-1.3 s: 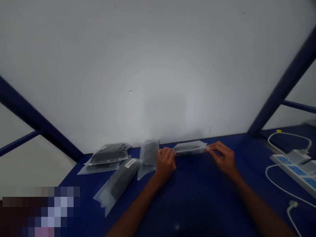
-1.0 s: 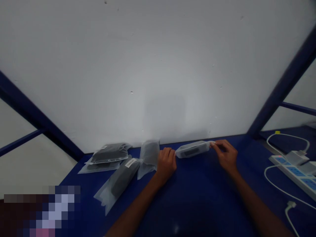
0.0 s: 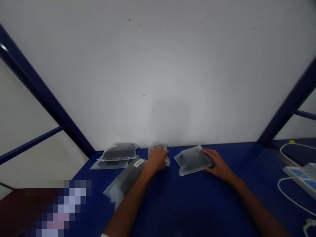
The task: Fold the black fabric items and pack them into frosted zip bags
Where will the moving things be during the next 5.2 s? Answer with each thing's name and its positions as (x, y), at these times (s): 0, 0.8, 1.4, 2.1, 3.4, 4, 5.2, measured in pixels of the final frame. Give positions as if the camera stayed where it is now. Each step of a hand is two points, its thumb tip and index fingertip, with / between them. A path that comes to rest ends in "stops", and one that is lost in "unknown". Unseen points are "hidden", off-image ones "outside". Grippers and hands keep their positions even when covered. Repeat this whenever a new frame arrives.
frosted zip bag with small white label: (159, 153) (188, 168) (205, 186) (186, 179) (189, 170) (192, 184) (157, 174)
black fabric item: hidden (189, 170) (203, 186) (185, 177) (190, 164) (198, 180) (213, 155)
left hand: (163, 162)/(168, 154) (178, 153)/(174, 154) (194, 196)/(207, 176) (179, 186)/(179, 173) (169, 164)/(169, 165) (184, 178)/(182, 179) (148, 162)/(150, 159)
right hand: (203, 167)/(201, 151) (200, 163)/(204, 151) (197, 167)/(193, 161) (202, 190)/(193, 173) (208, 160)/(209, 160) (205, 187)/(190, 172) (213, 151)/(215, 147)

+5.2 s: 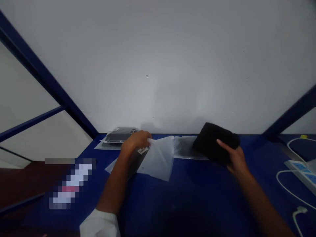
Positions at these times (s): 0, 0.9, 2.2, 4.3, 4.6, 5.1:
frosted zip bag with small white label: (157, 158) (158, 156) (158, 156) (155, 147) stops
black fabric item: (215, 144) (187, 175) (181, 174) (204, 151) stops
left hand: (149, 146)/(151, 144) (162, 157)/(169, 161) (167, 154)/(174, 158) (167, 154)/(171, 147) (167, 158)/(167, 147) (162, 151)/(164, 144)
right hand: (216, 140)/(218, 136) (204, 169)/(194, 162) (192, 163)/(195, 156) (202, 151)/(203, 144) stops

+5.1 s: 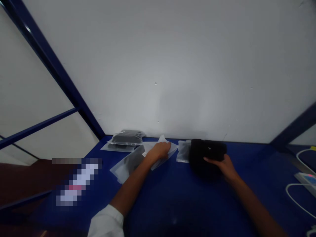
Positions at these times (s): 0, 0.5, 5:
frosted zip bag with small white label: (159, 150) (167, 138) (209, 148)
black fabric item: (206, 157) (213, 157) hidden
left hand: (165, 155)/(168, 148) (165, 138)/(169, 139) (191, 149)/(190, 146)
right hand: (205, 158)/(205, 151) (215, 159)/(215, 153) unknown

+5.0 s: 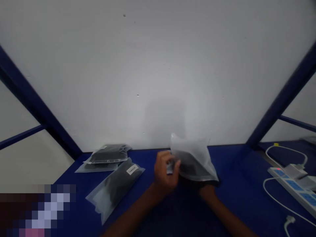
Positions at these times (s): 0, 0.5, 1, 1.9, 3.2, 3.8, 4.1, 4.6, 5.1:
frosted zip bag with small white label: (194, 159) (202, 150) (202, 161) (197, 156) (197, 157) (188, 156) (183, 155) (180, 156) (181, 157)
black fabric item: hidden (205, 167) (205, 163) (194, 163) (196, 157) (193, 158) (189, 157) (186, 157) (184, 156)
left hand: (177, 162)/(175, 158) (185, 159)/(186, 166) (201, 187)/(200, 193) (194, 170)/(187, 181) (184, 159)/(180, 166) (193, 169)/(190, 177) (187, 166)/(185, 173) (182, 159)/(181, 167) (186, 167)/(184, 176)

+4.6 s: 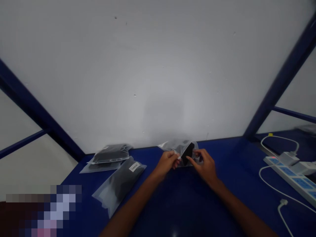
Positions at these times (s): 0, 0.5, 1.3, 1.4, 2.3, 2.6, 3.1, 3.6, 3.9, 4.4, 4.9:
frosted zip bag with small white label: (179, 151) (180, 152) (180, 153) (180, 154) (180, 156) (181, 158) (182, 165) (181, 165) (180, 167) (179, 167) (183, 169)
black fabric item: (185, 152) (182, 151) (183, 153) (183, 154) (185, 158) (184, 159) (185, 164) (185, 166) (182, 166) (181, 166) (188, 167)
left hand: (180, 154)/(180, 161) (185, 161)/(183, 169) (186, 168)/(186, 170) (186, 170)/(187, 172) (175, 152)/(176, 155) (176, 150)/(176, 154) (174, 147)/(171, 152) (171, 148)/(171, 152) (177, 152)/(176, 154) (177, 155)/(177, 157) (181, 157)/(183, 160)
right hand: (189, 158)/(192, 151) (190, 164)/(186, 159) (190, 166)/(189, 167) (190, 166)/(189, 168) (187, 169)/(189, 159) (186, 167)/(187, 157) (186, 169)/(189, 165) (183, 174)/(186, 171) (182, 173)/(181, 169) (185, 169)/(181, 162) (185, 167)/(186, 159)

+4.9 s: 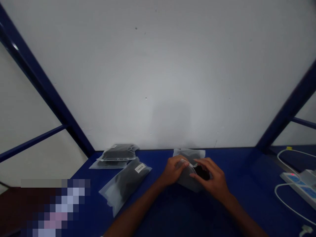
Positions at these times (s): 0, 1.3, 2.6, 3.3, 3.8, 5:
frosted zip bag with small white label: (190, 175) (184, 171) (176, 168) (191, 161) (217, 153) (228, 157)
black fabric item: (195, 174) (185, 171) (176, 169) (192, 162) (217, 154) (228, 158)
frosted Rockbros zip bag with black fabric inside: (126, 184) (126, 184) (126, 184) (126, 184) (118, 186) (197, 204)
left hand: (189, 163)/(190, 165) (177, 150)/(177, 155) (166, 145)/(164, 150) (177, 154)/(178, 155) (156, 172)/(152, 155) (174, 159)/(182, 171)
right hand: (192, 173)/(193, 165) (194, 172)/(195, 168) (192, 172)/(195, 173) (198, 161)/(204, 148) (224, 150)/(235, 150) (192, 178)/(188, 177)

